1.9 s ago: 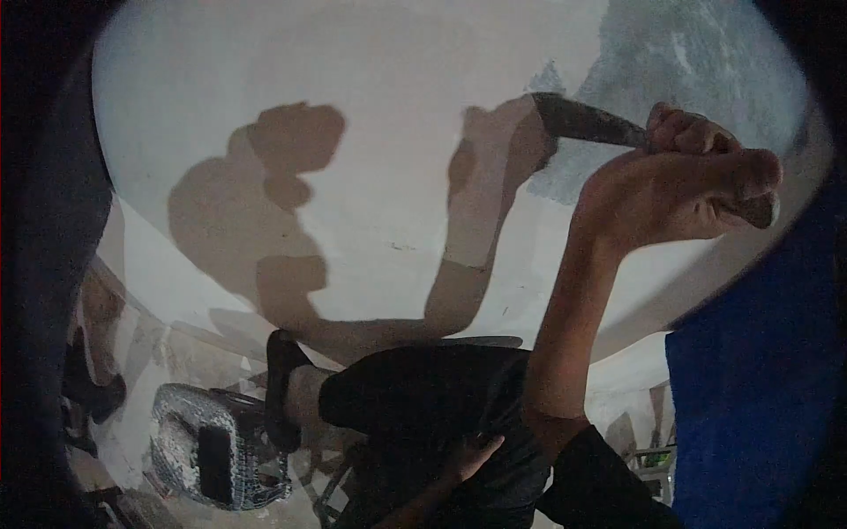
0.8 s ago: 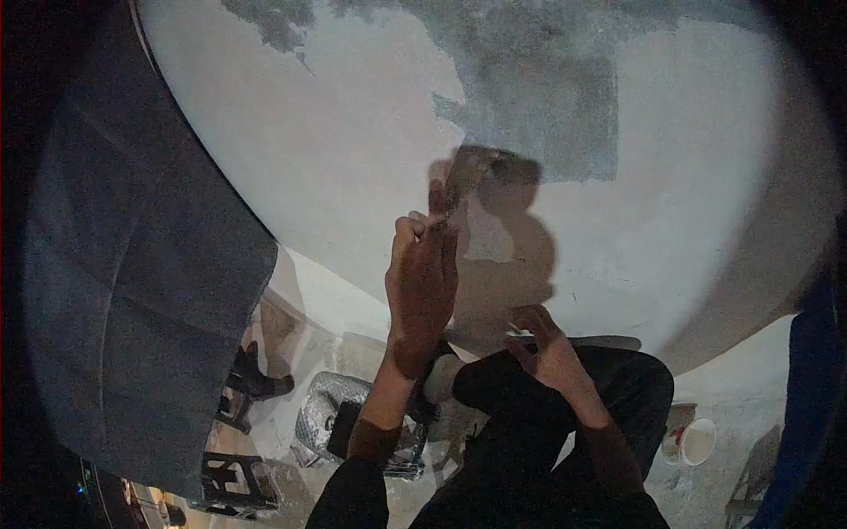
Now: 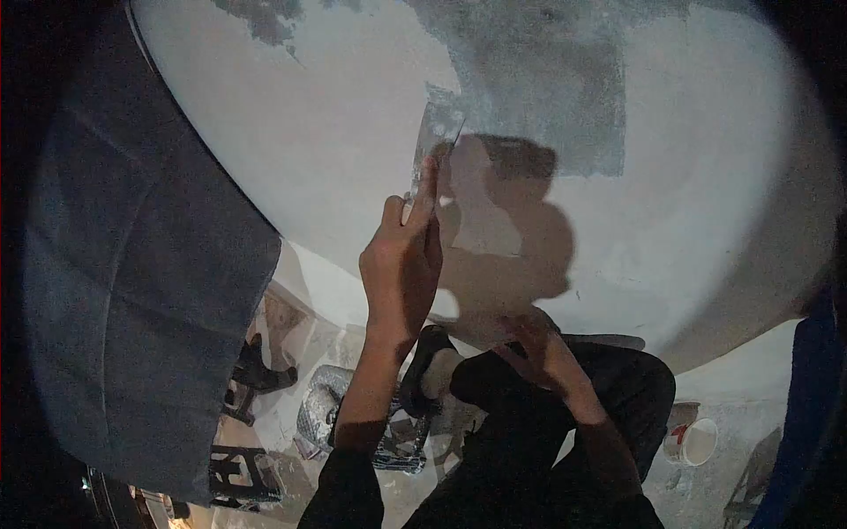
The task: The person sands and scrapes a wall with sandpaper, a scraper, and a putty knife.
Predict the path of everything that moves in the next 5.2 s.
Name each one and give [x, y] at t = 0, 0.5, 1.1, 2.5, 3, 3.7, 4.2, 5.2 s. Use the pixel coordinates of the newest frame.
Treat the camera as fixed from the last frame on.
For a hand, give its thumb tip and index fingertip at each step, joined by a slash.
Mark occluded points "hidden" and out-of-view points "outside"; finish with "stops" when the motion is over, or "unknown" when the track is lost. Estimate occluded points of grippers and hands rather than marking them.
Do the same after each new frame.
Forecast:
left hand: [426, 214]/[433, 161] [435, 206]/[431, 149] [426, 211]/[426, 150] [426, 200]/[424, 193] [424, 206]/[424, 161] [423, 204]/[424, 153] [422, 202]/[426, 139] [427, 204]/[428, 147]

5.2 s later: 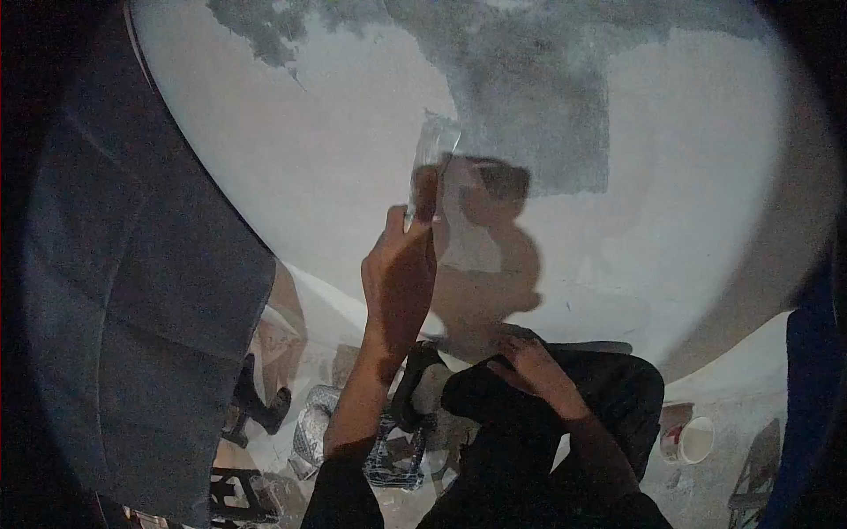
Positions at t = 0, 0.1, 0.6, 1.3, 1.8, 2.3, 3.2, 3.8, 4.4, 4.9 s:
putty knife with wooden handle: [425, 188] [425, 186] [423, 185] [429, 183] [432, 189] [445, 273] [546, 256] [424, 134] [427, 138] [449, 130]
left hand: [425, 227]/[428, 173] [422, 228]/[428, 171] [426, 223]/[428, 166] [428, 224]/[437, 166] [434, 220]/[441, 170] [454, 301]/[435, 262] [551, 364]/[558, 348] [592, 433]/[589, 425] stops
right hand: [494, 366]/[494, 344] [495, 361]/[496, 339] [494, 366]/[494, 348] [497, 364]/[497, 345] [500, 361]/[501, 343] [489, 373]/[492, 349] [688, 207]/[617, 251] [386, 21]/[443, 117] [393, 21]/[453, 145] [442, 11]/[493, 141]

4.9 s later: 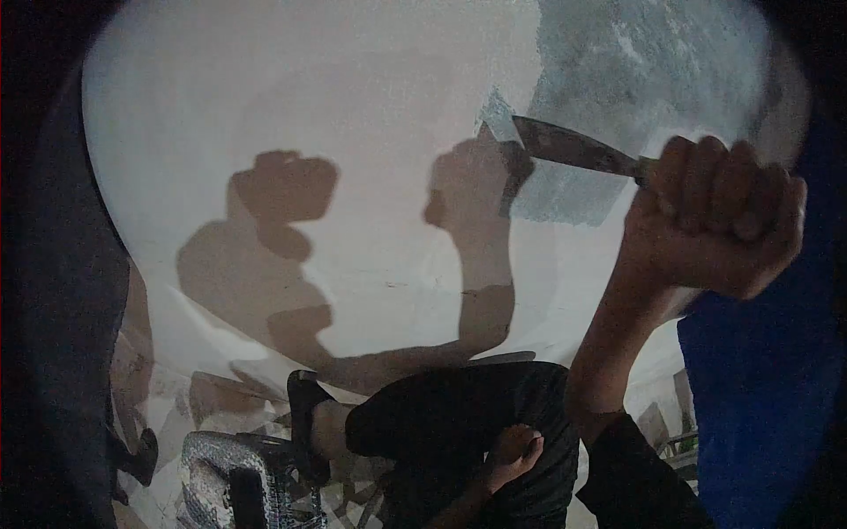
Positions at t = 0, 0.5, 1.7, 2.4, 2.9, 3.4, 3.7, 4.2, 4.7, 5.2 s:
putty knife with wooden handle: [633, 167] [626, 193] [599, 181] [629, 190] [607, 179] [618, 187] [603, 232] [427, 374] [440, 243] [441, 258]
left hand: [540, 442]/[537, 438] [539, 440]/[536, 434] [539, 439]/[535, 436] [540, 440]/[536, 436] [540, 440]/[536, 437] [541, 441]/[537, 439] [540, 440]/[536, 438] [458, 381]/[442, 344] [435, 286]/[451, 231] [435, 293]/[460, 252]
right hand: [794, 189]/[753, 238] [749, 215]/[705, 249] [762, 215]/[711, 257] [769, 221]/[727, 263] [770, 221]/[722, 250] [759, 218]/[708, 249] [742, 264]/[699, 284] [495, 398]/[475, 390] [471, 364]/[470, 358] [469, 365]/[468, 359]

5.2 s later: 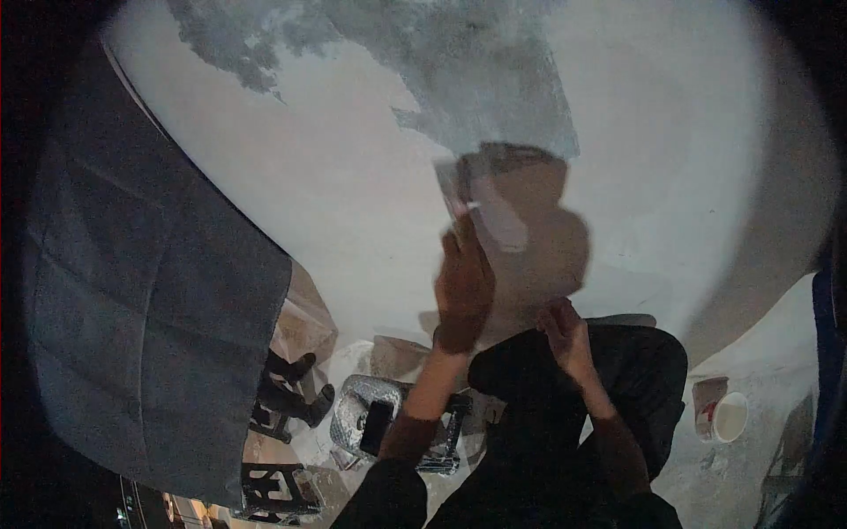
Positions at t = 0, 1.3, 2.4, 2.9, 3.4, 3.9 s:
putty knife with wooden handle: [458, 218] [402, 161] [401, 175] [402, 179] [406, 192] [408, 166]
left hand: [472, 246]/[462, 211] [410, 193]/[403, 136] [408, 211]/[403, 155] [410, 208]/[405, 153] [413, 218]/[410, 168] [415, 196]/[409, 143]
right hand: [543, 315]/[547, 310] [532, 325]/[538, 322] [531, 326]/[536, 326] [526, 327]/[536, 325] [524, 333]/[530, 330] [524, 334]/[527, 328]

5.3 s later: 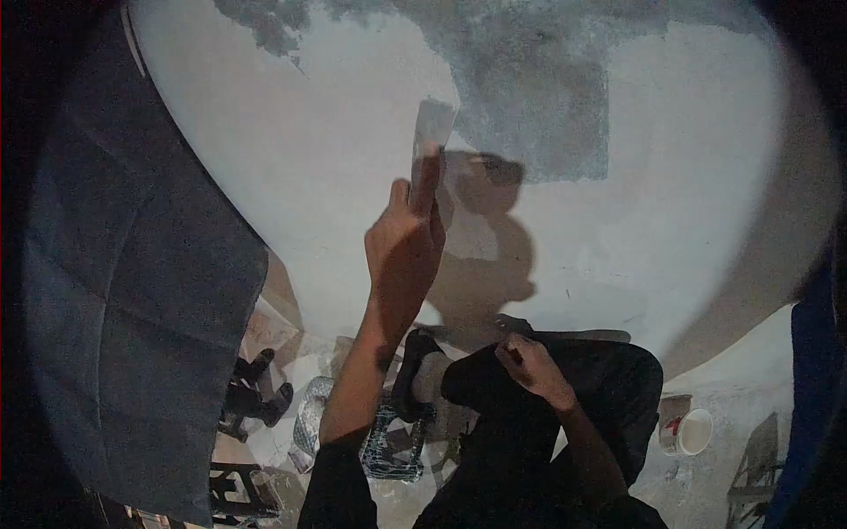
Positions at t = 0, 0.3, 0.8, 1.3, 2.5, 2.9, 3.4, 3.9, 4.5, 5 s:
putty knife with wooden handle: [425, 169] [429, 169] [439, 165] [475, 216] [500, 149] [511, 133] [482, 118] [444, 118] [447, 115] [474, 130]
left hand: [429, 200]/[433, 145] [434, 200]/[440, 148] [444, 199]/[443, 148] [475, 227]/[465, 196] unknown
right hand: [504, 355]/[507, 347] [504, 353]/[509, 347] [503, 359]/[504, 352] [501, 357]/[502, 347] [565, 147]/[590, 126] [563, 143]/[591, 111] [511, 115]/[550, 93] [470, 122]/[517, 94] [461, 116]/[517, 94] [503, 134]/[550, 107]

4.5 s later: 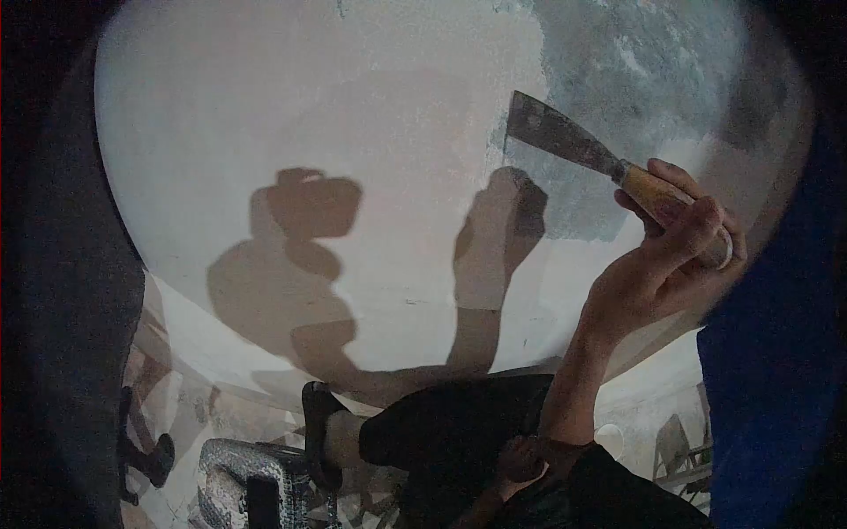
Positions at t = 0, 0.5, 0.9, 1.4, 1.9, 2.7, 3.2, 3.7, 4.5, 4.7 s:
putty knife with wooden handle: [618, 171] [622, 195] [608, 193] [621, 195] [590, 202] [668, 193] [632, 320] [482, 278] outside outside
right hand: [710, 211]/[711, 200] [714, 234]/[714, 216] [706, 226]/[701, 212] [705, 227]/[701, 210] [694, 213]/[684, 198] [701, 220]/[695, 206] [607, 332]/[617, 336] [515, 383]/[522, 351] [478, 401]/[472, 379] [480, 405]/[477, 381]

